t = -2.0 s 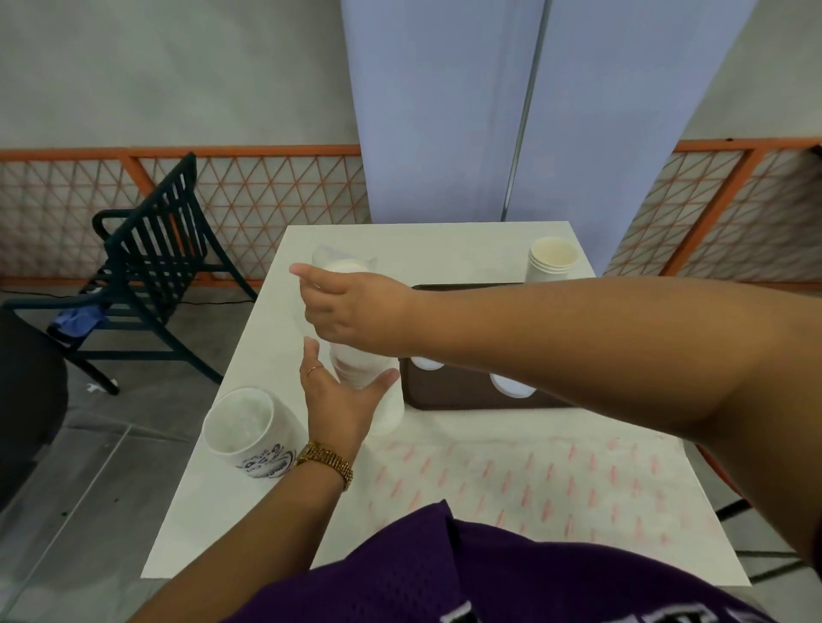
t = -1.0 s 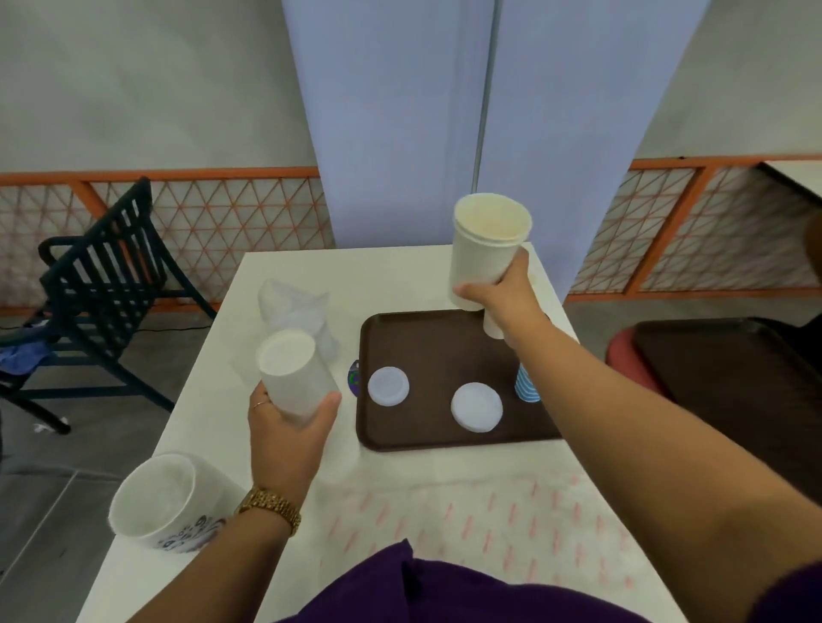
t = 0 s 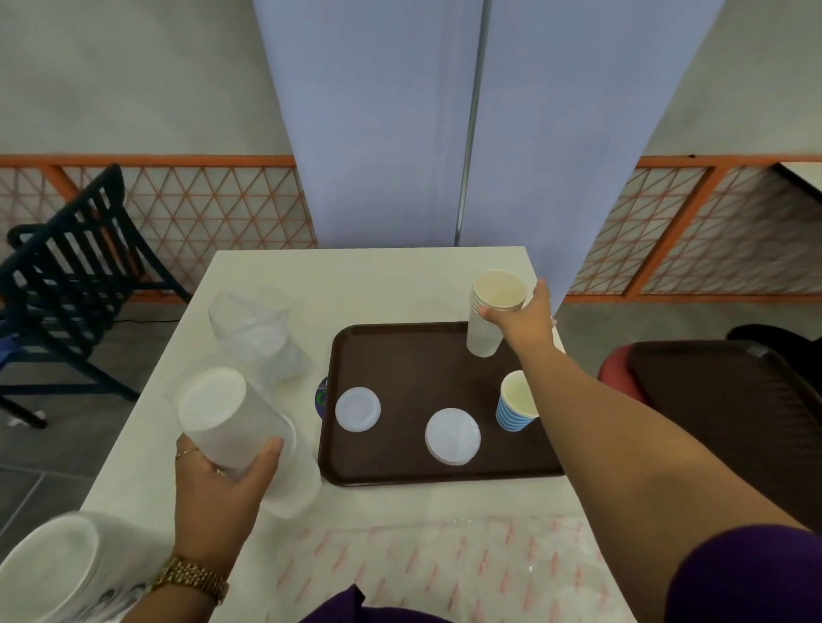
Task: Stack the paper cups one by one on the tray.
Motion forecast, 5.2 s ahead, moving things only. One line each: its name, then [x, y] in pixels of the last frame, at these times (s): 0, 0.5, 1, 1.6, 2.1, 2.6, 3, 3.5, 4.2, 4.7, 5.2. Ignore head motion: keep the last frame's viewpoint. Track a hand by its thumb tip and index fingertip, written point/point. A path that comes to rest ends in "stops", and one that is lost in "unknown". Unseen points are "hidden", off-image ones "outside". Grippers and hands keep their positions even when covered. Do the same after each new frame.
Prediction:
nested pair of white paper cups: [229, 416] [229, 416] [229, 416] [232, 422] [226, 373] [326, 332] [493, 299] [516, 258] [497, 293] stops
left hand: [284, 446]/[223, 411] [286, 443]/[223, 409] [279, 472]/[197, 428] [274, 486]/[194, 440] [282, 468]/[200, 421] [290, 446]/[222, 406] [284, 442]/[218, 407] [284, 447]/[219, 416] [285, 446]/[218, 409] [282, 469]/[201, 426] [269, 486]/[186, 440]
right hand: [475, 303]/[535, 279] [371, 333]/[376, 267] [211, 453]/[148, 433] [254, 452]/[196, 429] [232, 364]/[199, 363] [352, 382]/[346, 305] [459, 333]/[492, 296] [486, 284]/[528, 255] [440, 327]/[447, 299] [226, 447]/[179, 376] [204, 466]/[191, 384]

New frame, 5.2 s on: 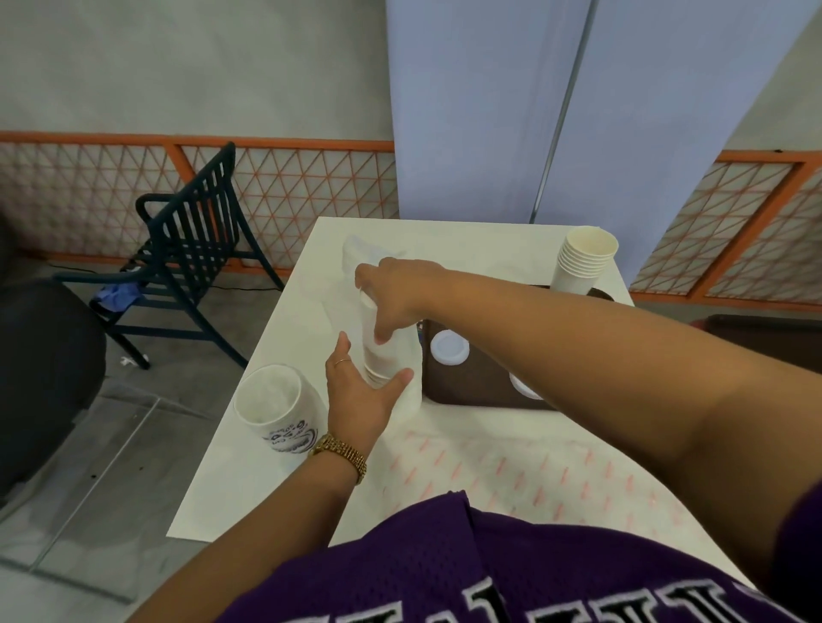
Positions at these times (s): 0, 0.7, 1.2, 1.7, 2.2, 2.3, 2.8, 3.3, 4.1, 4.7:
white paper cup: [384, 321] [502, 188] [636, 226] [609, 210] [582, 249] [592, 245] [592, 245] [592, 245] [592, 245] hidden
white paper cup: hidden [385, 325] [385, 325] [385, 325] [385, 325] [385, 325] [385, 325] [384, 322] [425, 258] [617, 193]
left hand: [410, 369]/[343, 332] [430, 346]/[381, 308] [423, 346]/[375, 316] [419, 346]/[369, 319] [422, 347]/[375, 320] [421, 347]/[375, 319] [423, 356]/[360, 323] [409, 376]/[351, 340] [427, 350]/[378, 316] [418, 349]/[371, 318]
right hand: [374, 338]/[359, 283] [536, 180]/[527, 196] [605, 235]/[614, 234] [581, 227]/[624, 215] [571, 246]/[606, 222] [546, 252]/[561, 223] [412, 327]/[367, 301] [407, 349]/[365, 331] [459, 266]/[434, 223] [585, 214]/[634, 191]

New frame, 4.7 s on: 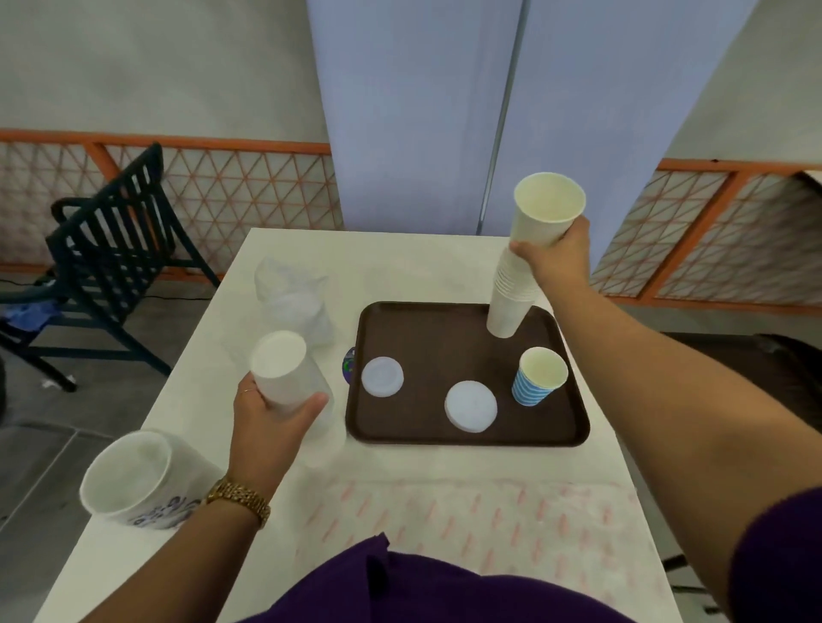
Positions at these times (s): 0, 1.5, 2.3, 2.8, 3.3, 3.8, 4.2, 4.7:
white paper cup: [542, 218] [517, 266] [517, 266] [517, 266] hidden hidden hidden hidden
nested pair of white paper cups: [286, 369] [279, 370] [271, 337] [399, 272] [527, 230] [536, 231] [522, 253] [519, 264]
left hand: [326, 396]/[274, 361] [309, 432]/[241, 396] [318, 412]/[249, 370] [327, 406]/[275, 362] [330, 406]/[276, 370] [331, 407]/[280, 373] [332, 406]/[283, 371] [320, 415]/[258, 381]
right hand: [511, 240]/[561, 215] [312, 403]/[251, 378] [301, 298]/[265, 284] [401, 323]/[422, 268] [493, 252]/[519, 228] [512, 252]/[552, 225] [502, 247]/[519, 222] [300, 371]/[252, 350]

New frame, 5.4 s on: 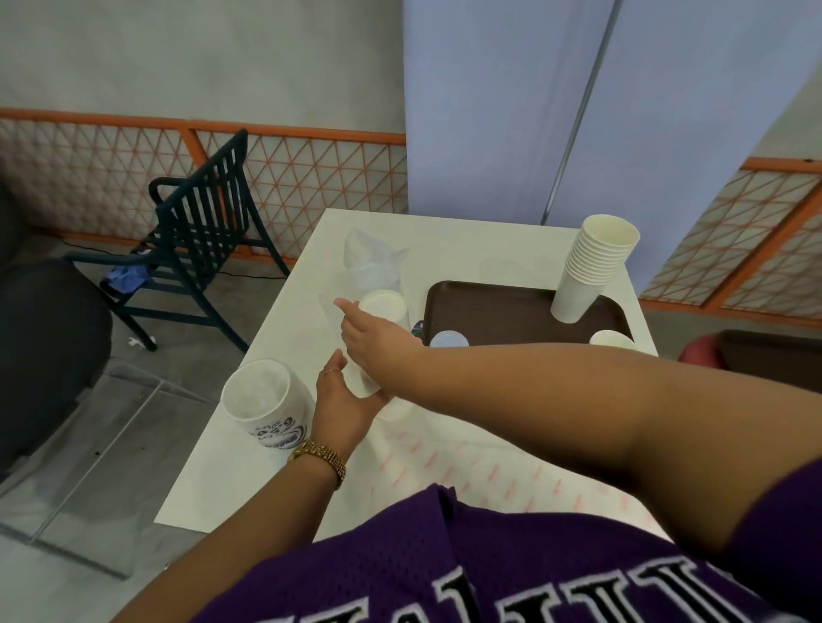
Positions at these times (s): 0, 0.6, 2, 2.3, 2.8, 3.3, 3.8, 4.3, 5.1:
nested pair of white paper cups: [381, 328] [407, 279] [634, 190] [612, 230] stops
nested pair of white paper cups: hidden hidden [384, 333] [384, 333] [384, 333] [381, 339] [381, 327] [422, 269] [554, 267]
left hand: [395, 384]/[343, 350] [415, 369]/[359, 330] [417, 363]/[367, 334] [418, 362]/[366, 334] [416, 368]/[375, 333] [403, 389]/[346, 357] [395, 385]/[338, 351] [419, 367]/[359, 322] [418, 357]/[373, 321]
right hand: [411, 349]/[364, 334] [434, 252]/[403, 242] [602, 210]/[649, 188] [603, 219]/[660, 196] [439, 307]/[417, 267] [400, 361]/[357, 330] [400, 327]/[357, 312] [465, 228]/[436, 214] [541, 283]/[541, 254]

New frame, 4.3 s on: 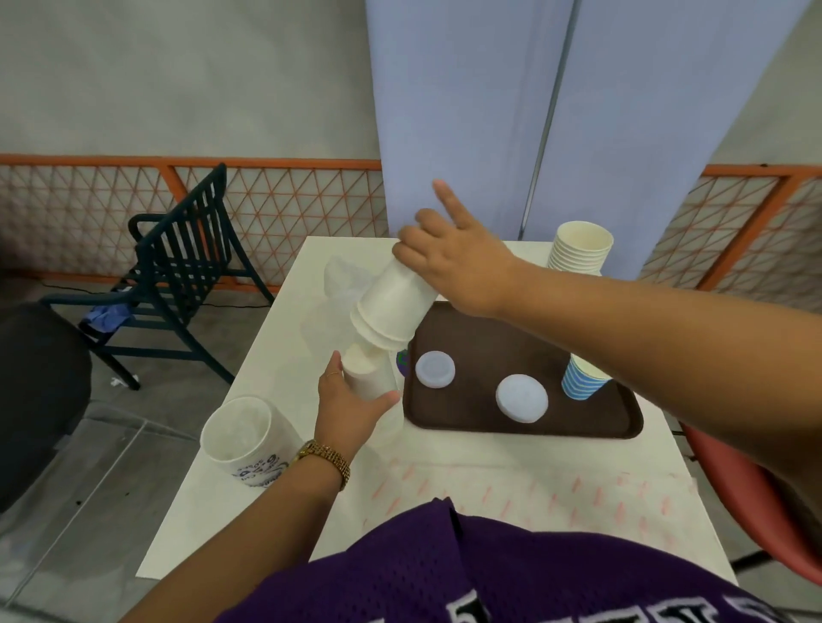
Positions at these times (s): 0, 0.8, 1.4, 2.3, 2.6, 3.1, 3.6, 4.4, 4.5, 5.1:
nested pair of white paper cups: [398, 295] [527, 285] [601, 198] [584, 238] [584, 238] [584, 238] [584, 238] hidden hidden hidden
white paper cup: [369, 371] [369, 371] [369, 371] [369, 371] [364, 365] [371, 364] [379, 319] [599, 179] [608, 176] [577, 226]
left hand: [402, 392]/[341, 351] [402, 382]/[354, 349] [397, 381]/[351, 352] [392, 393]/[342, 360] [377, 417]/[338, 385] [379, 413]/[319, 383] [394, 402]/[347, 366] [396, 386]/[353, 359] stops
right hand: [438, 253]/[409, 241] [516, 301]/[514, 272] [571, 214]/[618, 192] [420, 357]/[389, 330] [384, 402]/[345, 382] [379, 381]/[343, 367] [408, 292]/[377, 281] [568, 209]/[620, 180] [577, 205]/[629, 177] [545, 237]/[581, 197]

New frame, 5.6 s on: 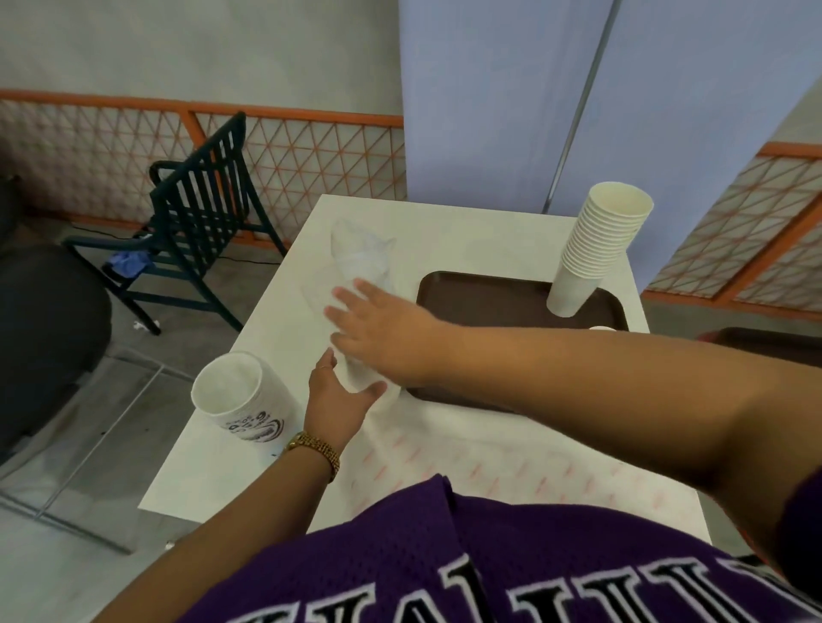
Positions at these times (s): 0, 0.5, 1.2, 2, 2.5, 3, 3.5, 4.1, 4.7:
nested pair of white paper cups: [360, 370] [364, 344] [370, 306] [542, 257] [671, 128] [621, 199] stops
left hand: [386, 381]/[336, 349] [376, 396]/[322, 366] [386, 376]/[333, 340] [397, 359]/[353, 332] [395, 358]/[348, 334] [394, 360]/[350, 334] [386, 369]/[335, 341] [374, 390]/[324, 365] [374, 392]/[328, 361]
right hand: [375, 356]/[337, 329] [403, 356]/[358, 340] [397, 293]/[358, 272] [518, 289]/[549, 253] [618, 161]/[680, 137] [605, 207]/[685, 184] [434, 296]/[428, 270] [380, 374]/[348, 346] [376, 338]/[347, 324]

